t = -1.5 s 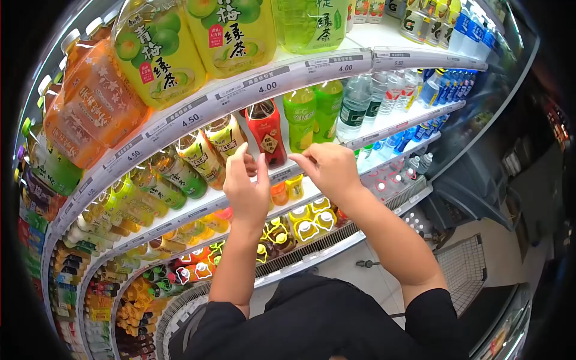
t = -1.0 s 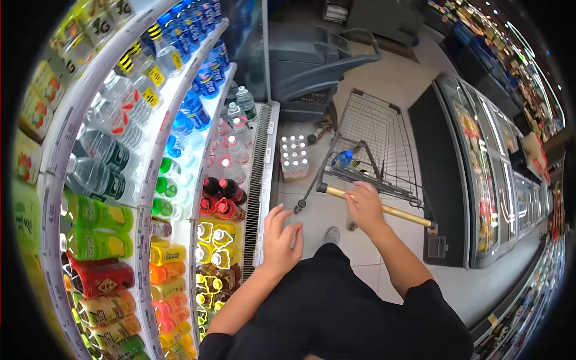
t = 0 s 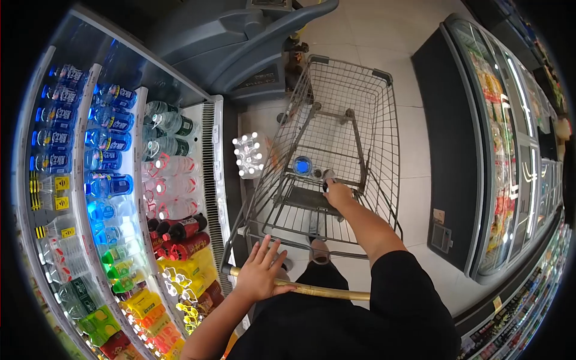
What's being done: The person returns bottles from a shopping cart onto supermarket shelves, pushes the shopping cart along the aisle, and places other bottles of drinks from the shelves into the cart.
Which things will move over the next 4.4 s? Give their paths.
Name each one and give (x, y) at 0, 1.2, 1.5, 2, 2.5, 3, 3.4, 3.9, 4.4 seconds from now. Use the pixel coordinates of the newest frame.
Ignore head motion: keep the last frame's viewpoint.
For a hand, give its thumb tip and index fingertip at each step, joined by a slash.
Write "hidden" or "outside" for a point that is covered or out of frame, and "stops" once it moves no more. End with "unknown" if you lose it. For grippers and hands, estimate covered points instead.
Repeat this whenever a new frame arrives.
wire shopping cart with yellow handle: (331, 162) (346, 138) stops
purple grape juice bottle with white cap: (328, 180) (320, 266) (263, 283) (260, 302) (221, 300) (144, 291) (137, 290) (149, 290) (135, 284)
left hand: (296, 288)/(284, 253) (341, 275)/(333, 235) (265, 289)/(280, 240) (268, 308)/(241, 255) (237, 299)/(213, 237) (166, 298)/(142, 249) (155, 300)/(140, 258) (171, 305)/(150, 257) (164, 296)/(151, 245)
right hand: (326, 195)/(330, 183) (394, 252)/(422, 175) (305, 306)/(313, 252) (301, 307)/(302, 262) (256, 309)/(262, 260) (181, 301)/(179, 258) (177, 298)/(165, 257) (194, 295)/(189, 256) (172, 304)/(164, 262)

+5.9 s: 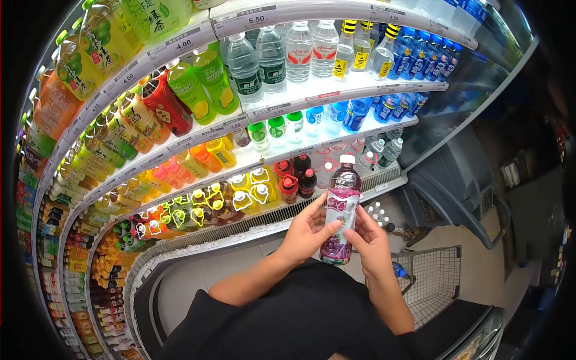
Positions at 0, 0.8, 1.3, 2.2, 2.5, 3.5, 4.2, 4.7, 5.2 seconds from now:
purple grape juice bottle with white cap: (341, 211) (384, 224) (396, 243) (278, 208) (244, 167) (237, 145) stops
left hand: (339, 223)/(331, 191) (373, 220)/(387, 210) (391, 231)/(412, 241) (280, 225)/(272, 200) (248, 180)/(237, 162) (248, 161)/(224, 141) (246, 186)/(231, 164) (249, 163)/(240, 160) (240, 156)/(234, 156)
right hand: (345, 232)/(354, 205) (387, 240)/(399, 217) (390, 268)/(409, 241) (277, 226)/(286, 201) (238, 178)/(249, 156) (232, 149)/(244, 137) (246, 169)/(252, 166) (315, 252)/(317, 250) (337, 266)/(336, 264)

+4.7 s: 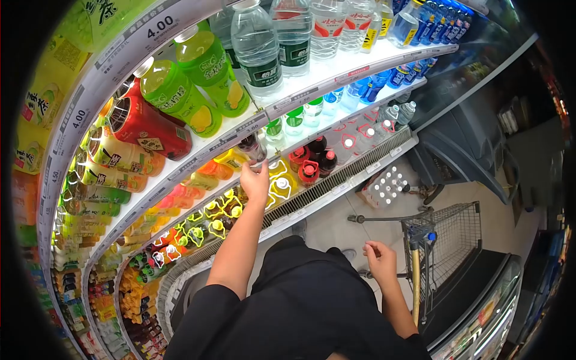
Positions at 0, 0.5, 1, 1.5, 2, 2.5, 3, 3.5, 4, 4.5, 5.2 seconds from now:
clear bottle with yellow label and black-striped neck: hidden hidden hidden hidden (419, 245) (419, 245) (421, 246) (426, 256) (504, 256) (447, 208) (453, 227)
left hand: (267, 162)/(255, 160) (253, 155)/(246, 157) (263, 149)/(249, 159) (263, 150)/(249, 158) (423, 274)/(436, 261) (417, 298)/(438, 282) (416, 294)/(446, 284) (419, 304)/(448, 280) (469, 265)/(491, 240) (453, 255)/(446, 216) (443, 273)/(451, 222)
right hand: (366, 247)/(366, 244) (390, 256)/(388, 254) (392, 251)/(391, 248) (404, 252)/(406, 244) (424, 296)/(442, 290) (443, 291)/(447, 287) (424, 246)/(428, 244) (436, 259)/(438, 258) (506, 275)/(515, 267) (455, 240)/(463, 206) (471, 242)/(466, 218)

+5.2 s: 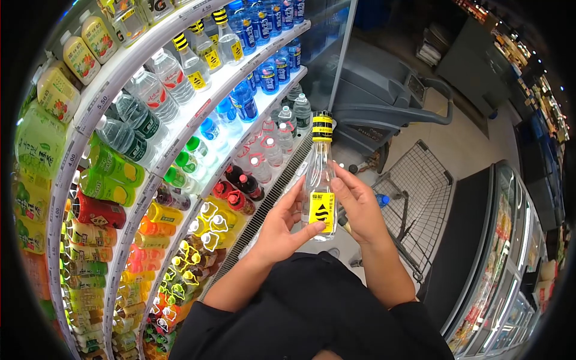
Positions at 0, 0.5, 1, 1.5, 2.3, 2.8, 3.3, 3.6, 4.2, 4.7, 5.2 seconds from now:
clear bottle with yellow label and black-striped neck: (321, 180) (326, 180) (329, 174) (334, 178) (322, 182) (320, 182) (323, 184) stops
left hand: (323, 228)/(306, 178) (327, 226)/(311, 176) (330, 215)/(315, 169) (324, 206)/(319, 174) (312, 212)/(306, 181) (311, 211)/(306, 180) (313, 212)/(307, 181) (314, 219)/(306, 183) (318, 240)/(305, 187) stops
right hand: (333, 183)/(327, 164) (340, 182)/(336, 163) (339, 195)/(342, 167) (343, 200)/(346, 171) (329, 205)/(334, 174) (327, 205)/(333, 173) (329, 207)/(334, 178) (331, 210)/(334, 178) (330, 214)/(334, 182) stops

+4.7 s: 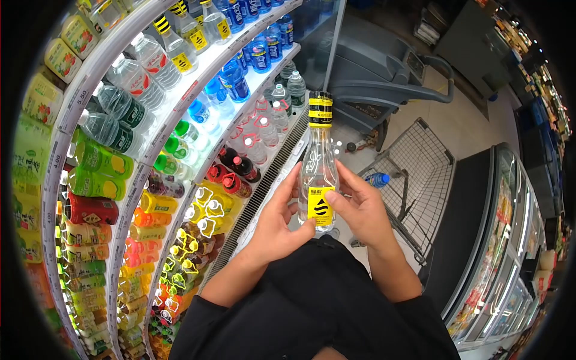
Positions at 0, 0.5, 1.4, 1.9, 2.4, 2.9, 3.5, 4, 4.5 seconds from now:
clear bottle with yellow label and black-striped neck: (319, 166) (321, 166) (317, 168) (319, 166) (315, 166) (307, 166) (278, 160) (280, 160) (277, 165)
left hand: (316, 222)/(300, 163) (316, 221)/(302, 164) (325, 230)/(298, 165) (324, 230)/(300, 161) (319, 231)/(298, 161) (316, 223)/(298, 160) (284, 223)/(283, 152) (282, 220)/(280, 150) (286, 202)/(272, 150)
right hand: (327, 196)/(332, 158) (326, 197)/(334, 159) (321, 200)/(331, 161) (321, 217)/(335, 162) (319, 218)/(332, 161) (308, 219)/(328, 160) (297, 222)/(313, 170) (296, 219)/(296, 183) (286, 225)/(309, 182)

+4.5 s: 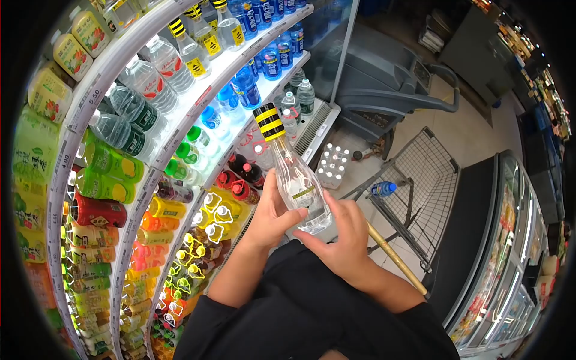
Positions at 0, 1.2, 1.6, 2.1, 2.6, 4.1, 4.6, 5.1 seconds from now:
clear bottle with yellow label and black-striped neck: (296, 175) (292, 182) (295, 182) (296, 182) (296, 182) (299, 186) (301, 190) (303, 197)
left hand: (306, 211)/(290, 159) (297, 227)/(291, 165) (299, 229)/(293, 165) (298, 231)/(294, 166) (299, 231)/(294, 165) (301, 239)/(296, 170) (299, 240)/(300, 174) (286, 244)/(320, 180)
right hand: (304, 233)/(328, 192) (293, 253)/(324, 204) (293, 256)/(324, 208) (293, 254)/(324, 209) (293, 255)/(325, 209) (294, 257)/(328, 211) (293, 263)/(328, 217) (293, 265)/(315, 239)

